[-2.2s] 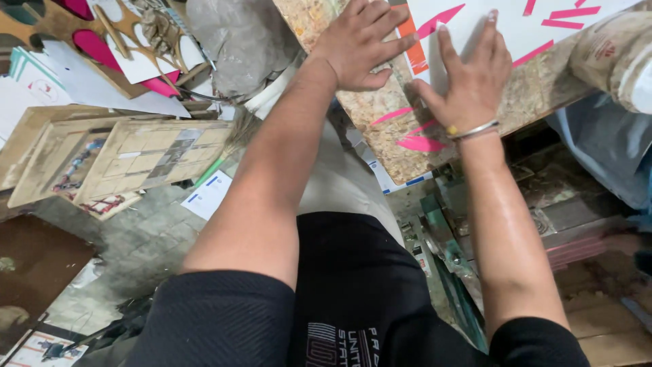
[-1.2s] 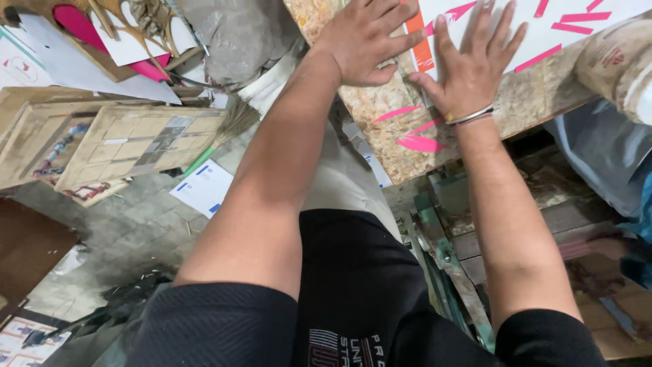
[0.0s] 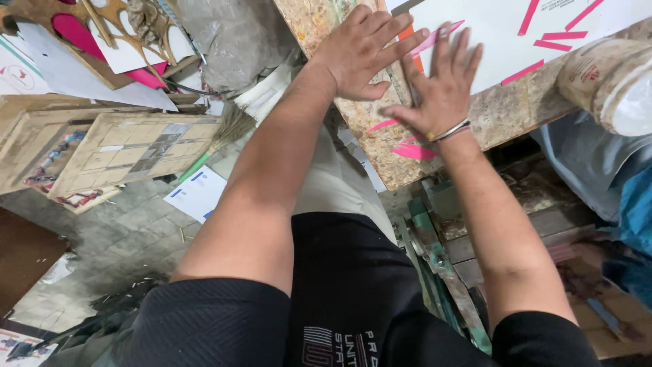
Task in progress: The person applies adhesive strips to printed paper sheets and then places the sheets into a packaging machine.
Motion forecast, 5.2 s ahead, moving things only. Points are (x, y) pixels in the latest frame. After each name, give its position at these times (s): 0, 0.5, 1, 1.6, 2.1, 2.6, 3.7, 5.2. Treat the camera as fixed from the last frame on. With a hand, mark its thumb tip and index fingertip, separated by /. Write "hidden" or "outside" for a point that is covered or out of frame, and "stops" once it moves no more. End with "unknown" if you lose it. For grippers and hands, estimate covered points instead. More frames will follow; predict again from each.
white sheet with orange print: (499, 25) (499, 25) (499, 25) (499, 25) outside outside outside (627, 61)
pointed pink strip: (432, 37) (432, 37) (432, 37) (432, 37) (445, 41) (500, 29) hidden (539, 360)
pointed pink strip: (433, 40) (433, 40) (433, 40) (433, 40) (446, 44) (501, 32) hidden (539, 364)
left hand: (382, 84)/(423, 28) (384, 82)/(428, 26) (390, 30)/outside outside (424, 24)/(404, 1) (428, 45)/(433, 47) (451, 17)/(438, 19) outside
right hand: (387, 107)/(403, 45) (423, 98)/(497, 54) (419, 103)/(477, 70) (426, 109)/(480, 88) (425, 120)/(480, 107) (465, 65)/(514, 40) (634, 52)/outside (525, 356)/(553, 354)

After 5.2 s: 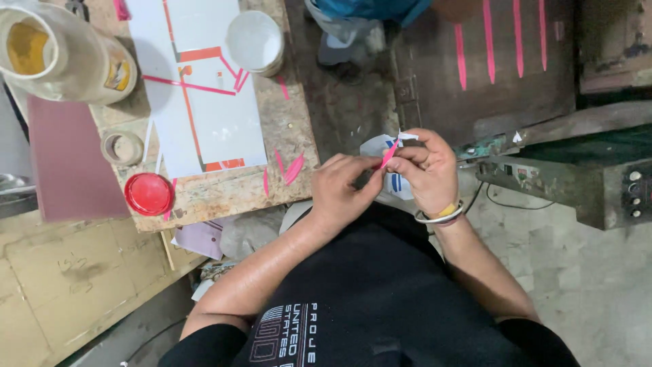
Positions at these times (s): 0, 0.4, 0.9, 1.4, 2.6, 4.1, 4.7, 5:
pointed pink strip: (388, 155) (450, 136) (454, 129) (458, 124) (428, 102) (430, 83) (436, 76) (430, 91)
pointed pink strip: (390, 156) (451, 137) (448, 129) (453, 127) (450, 100) (455, 79) stops
left hand: (382, 170)/(378, 162) (450, 153)/(436, 127) (455, 144)/(453, 130) (461, 138)/(454, 132) (431, 105)/(416, 103) (429, 83)/(416, 89) (437, 77)/(423, 86) (428, 83)/(417, 86)
right hand: (396, 161)/(408, 133) (455, 135)/(466, 110) (454, 127)/(472, 95) (463, 130)/(479, 105) (468, 90)/(472, 72) (474, 68)/(478, 49) (479, 62)/(483, 46) (477, 64)/(478, 47)

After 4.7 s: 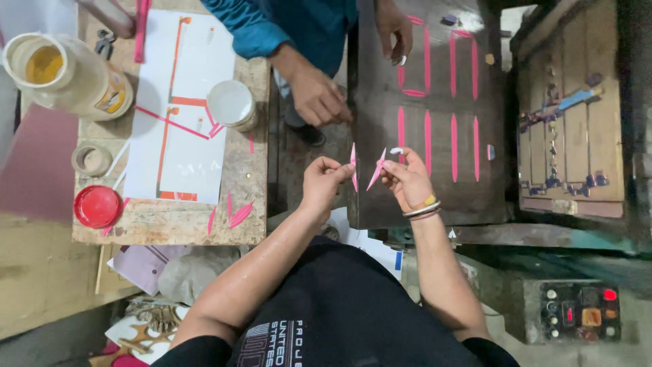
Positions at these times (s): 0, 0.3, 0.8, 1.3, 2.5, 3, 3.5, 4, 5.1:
pointed pink strip: (354, 166) (350, 177) (348, 165) (351, 141) hidden hidden hidden hidden hidden
pointed pink strip: (377, 169) (374, 170) (373, 172) (379, 145) hidden hidden hidden hidden hidden
pointed pink strip: (211, 221) (211, 221) (211, 221) (211, 221) (211, 221) (211, 221) (210, 216) (153, 200) (163, 183)
pointed pink strip: (229, 204) (229, 204) (229, 204) (229, 204) (229, 204) (229, 204) (227, 203) (185, 205) (178, 185)
left hand: (352, 166)/(341, 171) (347, 170)/(339, 170) (344, 168)/(342, 162) (337, 168)/(326, 160) (163, 236)/(126, 247) (157, 235)/(144, 229) (208, 225)/(210, 218) (148, 202)/(150, 198) (156, 186)/(155, 182)
right hand: (388, 164)/(394, 152) (386, 164)/(391, 153) (384, 164)/(390, 151) (399, 159)/(400, 148) (270, 235)/(286, 222) (279, 218)/(294, 209) (228, 202)/(235, 190) (192, 204)/(198, 184) (179, 182)/(190, 172)

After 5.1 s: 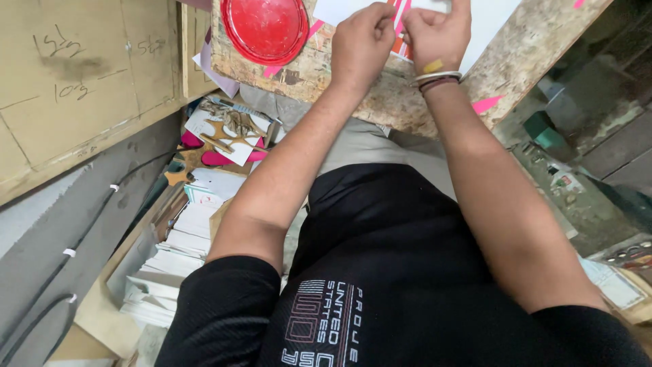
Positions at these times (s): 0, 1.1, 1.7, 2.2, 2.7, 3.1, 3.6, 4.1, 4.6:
pointed pink strip: (395, 12) (403, 26) stops
left hand: (389, 21)/(389, 10) (381, 67)/(386, 37) (385, 76)/(392, 47) unknown
right hand: (409, 12)/outside (472, 25)/outside (407, 75)/(411, 28) (416, 63)/(427, 37) (405, 63)/(426, 33) (439, 68)/(438, 42) outside outside (498, 99)/(504, 25)

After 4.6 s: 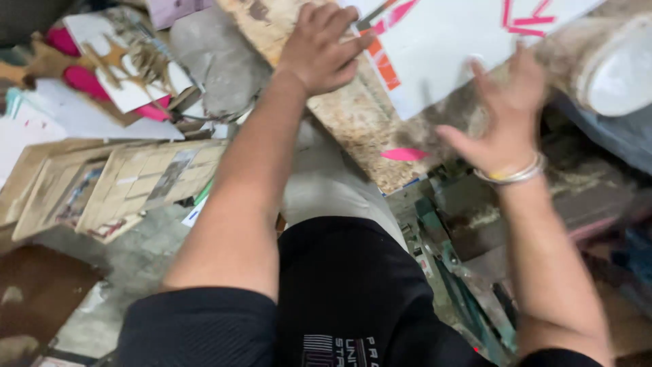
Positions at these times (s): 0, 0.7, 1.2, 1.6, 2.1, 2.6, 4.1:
left hand: (348, 61)/(363, 40) (349, 63)/(366, 36) (349, 67)/(365, 40) (352, 64)/(366, 38) (349, 65)/(364, 40) (353, 65)/(368, 36) (384, 7)/outside
right hand: (439, 129)/(472, 60) (363, 85)/(382, 38) (367, 75)/(392, 11) (369, 72)/(392, 11) (387, 65)/(420, 2) (373, 74)/(403, 2) (430, 161)/(490, 123)

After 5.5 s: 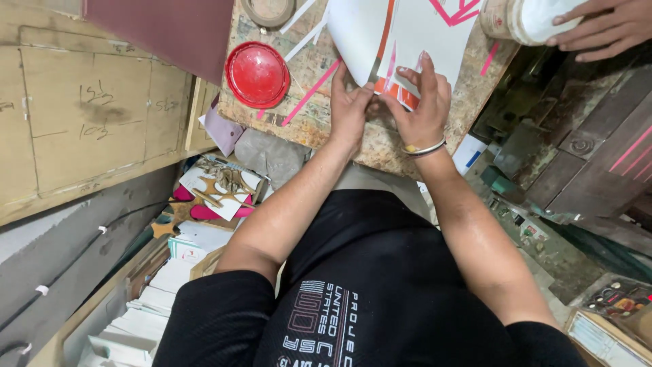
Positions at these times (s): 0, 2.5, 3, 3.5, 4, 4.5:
white sheet with orange print: (413, 25) outside stops
pointed pink strip: (390, 67) outside outside outside hidden hidden
pointed pink strip: (393, 68) outside outside outside hidden hidden
right hand: (382, 96)/(425, 52) outside outside outside (505, 176)/(518, 157) (439, 144)/(440, 137)

